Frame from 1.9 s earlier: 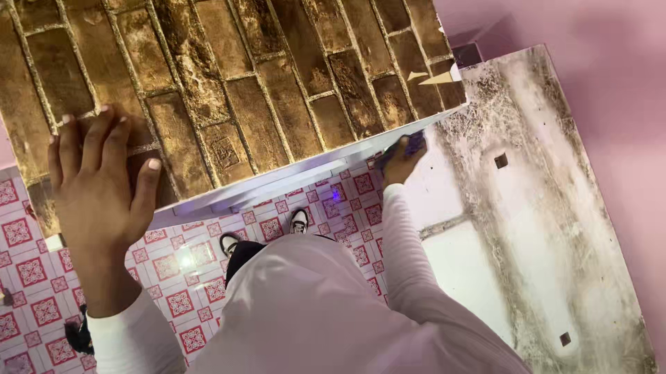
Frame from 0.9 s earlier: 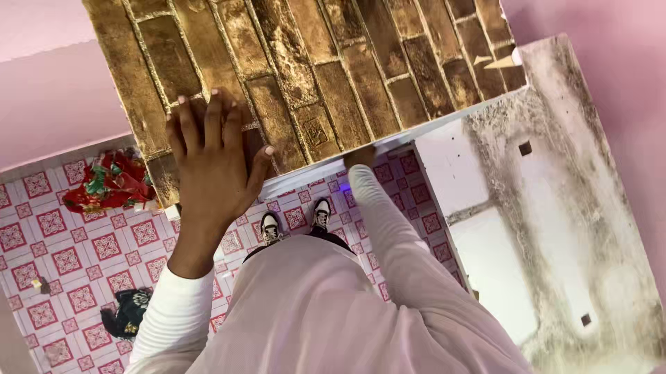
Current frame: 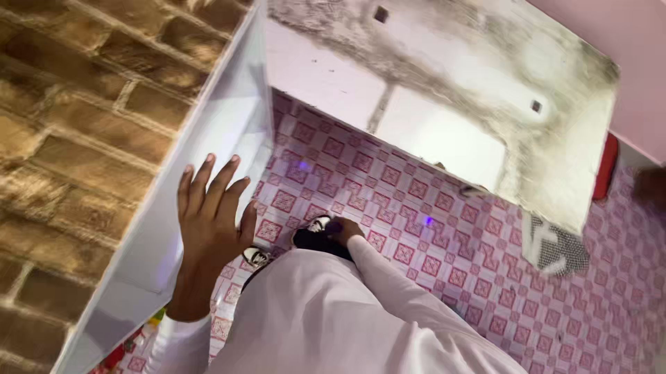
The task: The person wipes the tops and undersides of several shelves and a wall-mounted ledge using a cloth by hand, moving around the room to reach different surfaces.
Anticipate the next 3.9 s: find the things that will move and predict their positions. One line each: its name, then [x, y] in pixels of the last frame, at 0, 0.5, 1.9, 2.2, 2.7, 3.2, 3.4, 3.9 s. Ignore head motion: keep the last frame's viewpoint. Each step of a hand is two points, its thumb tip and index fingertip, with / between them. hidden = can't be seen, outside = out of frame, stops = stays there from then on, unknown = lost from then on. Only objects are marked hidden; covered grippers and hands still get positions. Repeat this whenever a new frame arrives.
purple checked cleaning cloth: [334, 228] [392, 228] [623, 272] outside outside outside outside outside
left hand: [252, 199]/[246, 179] [328, 182]/[322, 183] [629, 272]/[637, 268] outside outside outside outside outside
right hand: [328, 237]/[330, 221] [387, 224]/[396, 215] [626, 275]/[625, 280] outside outside outside outside outside

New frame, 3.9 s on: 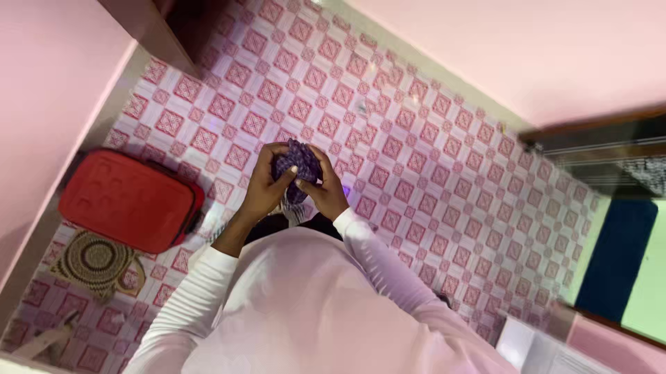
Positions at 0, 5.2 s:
purple checked cleaning cloth: [297, 168] outside
left hand: [294, 169]/[287, 150] outside
right hand: [297, 183]/[308, 146] outside

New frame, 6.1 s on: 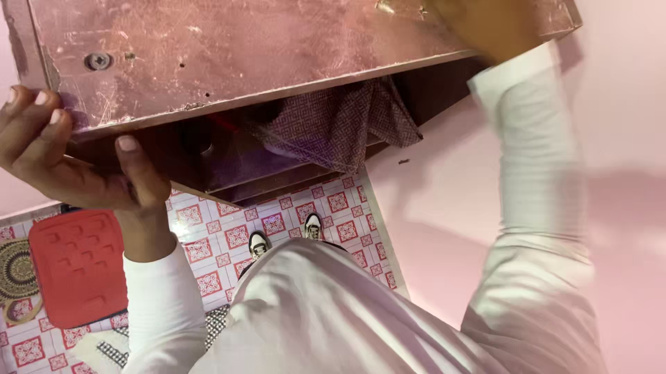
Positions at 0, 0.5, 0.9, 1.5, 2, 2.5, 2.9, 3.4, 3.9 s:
purple checked cleaning cloth: [332, 35] [381, 45] [413, 51] [415, 58] [340, 69] [477, 74] [182, 139] [208, 181] [256, 161]
left hand: [129, 138]/[70, 122] [139, 141]/[63, 122] [128, 147]/[63, 129] [143, 165]/[62, 129] [112, 175]/[63, 128] [143, 158]/[60, 128] [123, 189]/[70, 131] [125, 168]/[71, 128] [121, 154]/[75, 126]

